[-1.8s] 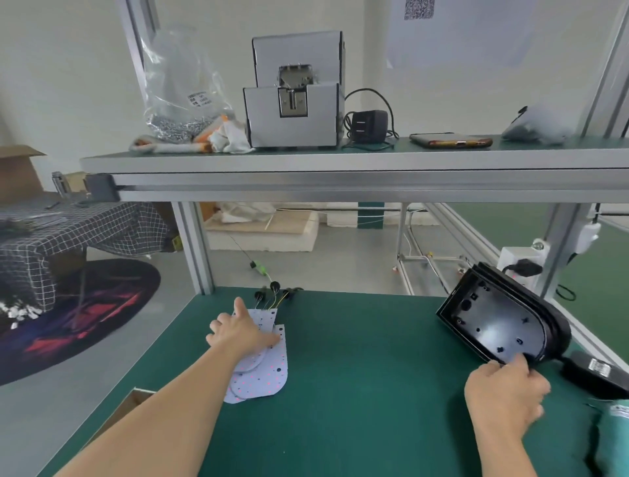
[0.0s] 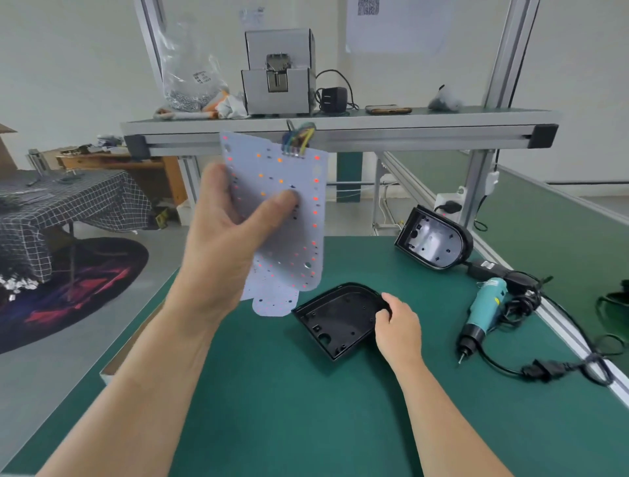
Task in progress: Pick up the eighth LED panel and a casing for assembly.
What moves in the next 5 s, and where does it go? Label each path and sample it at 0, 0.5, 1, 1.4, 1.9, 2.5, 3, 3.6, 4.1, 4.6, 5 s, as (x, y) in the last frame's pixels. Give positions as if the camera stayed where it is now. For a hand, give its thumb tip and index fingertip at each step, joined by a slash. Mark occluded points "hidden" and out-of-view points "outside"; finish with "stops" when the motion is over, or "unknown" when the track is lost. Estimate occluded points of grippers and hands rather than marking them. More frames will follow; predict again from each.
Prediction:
white LED panel with cable: (278, 216) (270, 179) (265, 150) (279, 290) (297, 299) (319, 303) (311, 294) (303, 301) (317, 301) (300, 308) (284, 312)
black plastic casing: (340, 319) (335, 316) (335, 316) (335, 316) (335, 316) (335, 316) (335, 316) (355, 323) (354, 312) (322, 307) (314, 311)
right hand: (388, 310)/(385, 293) (296, 282)/(305, 233) (307, 302)/(298, 297) (367, 248)/(361, 253) (342, 271)/(338, 279) (351, 282)/(352, 288) (342, 285)/(344, 284) (335, 294)/(331, 263) (349, 274)/(350, 273) (350, 295)/(345, 269) (356, 300)/(346, 303)

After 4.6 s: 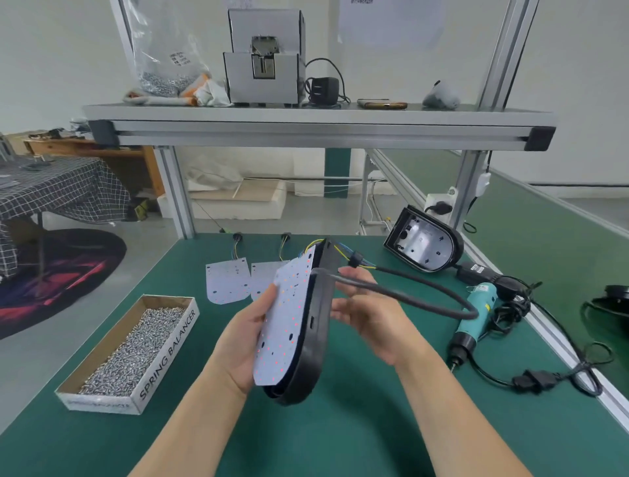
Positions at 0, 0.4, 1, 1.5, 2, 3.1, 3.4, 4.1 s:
white LED panel with cable: (284, 318) (267, 321) (257, 332) (250, 343) (262, 334) (304, 354) (295, 352) (289, 341)
black plastic casing: (310, 329) (300, 333) (294, 346) (292, 340) (306, 347) (318, 275) (316, 272) (312, 348)
left hand: (277, 286)/(309, 296) (259, 288)/(291, 294) (238, 294)/(266, 299) (248, 298)/(277, 304) (257, 285)/(284, 290) (304, 307)/(313, 324) (298, 304)/(286, 323) (281, 291)/(293, 300)
right hand: (338, 303)/(333, 275) (345, 307)/(333, 310) (339, 243)/(328, 243) (323, 252)/(306, 233) (306, 266)/(309, 250) (325, 288)/(321, 279) (303, 294)/(289, 281) (339, 249)/(306, 298)

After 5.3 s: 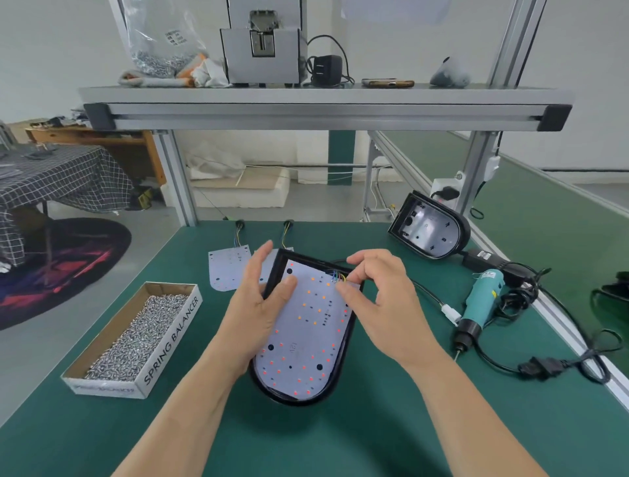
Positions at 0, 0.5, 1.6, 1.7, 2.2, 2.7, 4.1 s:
white LED panel with cable: (305, 329) (316, 346) (308, 340) (309, 328) hidden hidden hidden
black plastic casing: (305, 329) (314, 347) (307, 340) (309, 326) (292, 328) (286, 345) (320, 329)
left hand: (296, 272)/(281, 241) (302, 289)/(303, 279) (309, 307)/(299, 286) (304, 300)/(295, 280) (269, 297)/(273, 283) (254, 324)/(263, 295) (311, 291)/(306, 272)
right hand: (341, 285)/(352, 292) (326, 325)/(308, 301) (347, 293)/(342, 310) (379, 268)/(349, 274) (314, 304)/(316, 295) (298, 308)/(292, 313) (309, 274)/(316, 274)

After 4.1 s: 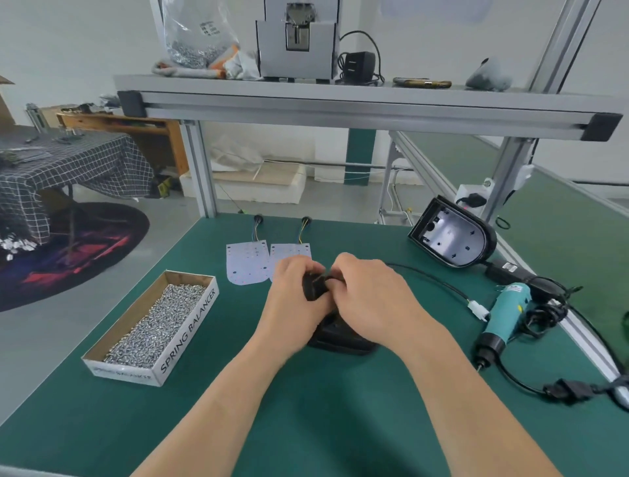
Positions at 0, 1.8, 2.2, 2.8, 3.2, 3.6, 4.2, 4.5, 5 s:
white LED panel with cable: hidden hidden hidden (324, 318) (354, 324) (358, 340) (358, 341) (361, 339) (356, 335)
black plastic casing: (339, 331) hidden hidden (333, 309) (352, 326) (373, 325) (363, 333) (365, 330) (356, 335)
right hand: (331, 275)/(338, 275) (341, 261)/(333, 257) (342, 278)/(335, 260) (343, 292)/(339, 299) (420, 258)/(399, 268) (368, 333)/(355, 290) (363, 319)/(350, 309) (366, 319)/(359, 269) (377, 325)/(384, 328)

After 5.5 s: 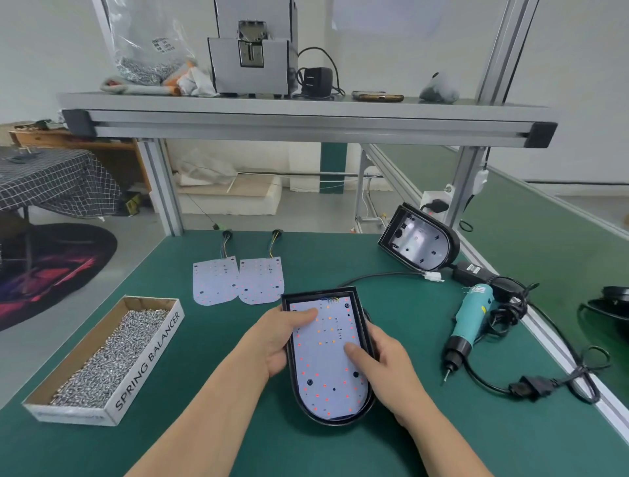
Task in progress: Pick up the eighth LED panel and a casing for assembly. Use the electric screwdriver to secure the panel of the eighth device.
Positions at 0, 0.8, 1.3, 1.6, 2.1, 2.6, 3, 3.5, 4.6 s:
white LED panel with cable: (329, 357) (331, 356) (331, 356) (332, 356) (332, 357) (330, 356) (340, 372) (342, 359) (342, 359)
black plastic casing: (329, 357) (331, 356) (331, 354) (332, 355) (332, 356) (330, 355) (339, 365) (341, 352) (341, 352)
teal electric screwdriver: (468, 324) (468, 324) (468, 324) (468, 324) (468, 324) (468, 324) (468, 319) (469, 315) (439, 250)
left hand: (318, 317)/(322, 308) (321, 312)/(320, 315) (126, 329)/(131, 318) (132, 344)/(135, 345) (134, 337)/(131, 346) (239, 297)/(248, 296) (338, 310)/(343, 318) (342, 318)/(351, 317) (345, 326)/(349, 323)
right hand: (350, 346)/(344, 322) (351, 346)/(345, 327) (350, 347)/(344, 328) (349, 347)/(345, 326) (351, 348)/(346, 330) (350, 347)/(344, 329) (347, 345)/(348, 327) (453, 321)/(491, 316) (419, 225)/(433, 237)

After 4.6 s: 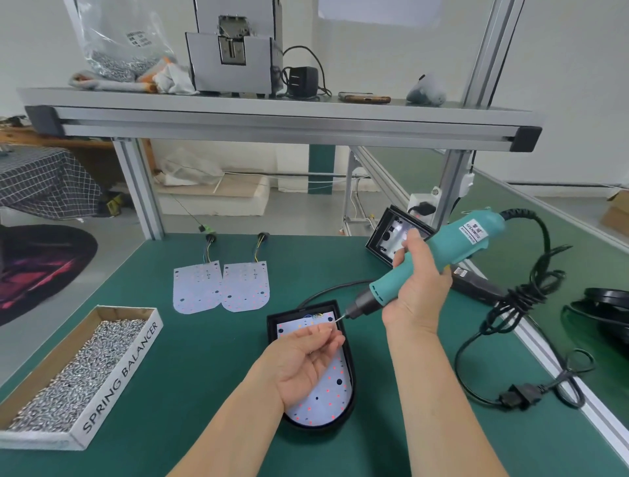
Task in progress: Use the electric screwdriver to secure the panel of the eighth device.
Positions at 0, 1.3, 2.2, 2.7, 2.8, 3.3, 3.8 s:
teal electric screwdriver: (428, 259) (422, 270) (382, 253) (373, 251) (368, 248) (392, 250) (452, 311)
small silver screws: (335, 322) (335, 330) hidden hidden hidden hidden (309, 340)
left hand: (332, 335)/(335, 331) (335, 337)/(335, 326) (327, 331)/(320, 340) (327, 332)/(320, 340) (325, 333)/(320, 342) (326, 334)/(319, 342) (303, 351)/(318, 337)
right hand: (406, 230)/(421, 243) (401, 246)/(410, 263) (356, 241)/(365, 268) (347, 241)/(358, 265) (342, 240)/(356, 263) (362, 237)/(365, 259) (455, 272)/(450, 288)

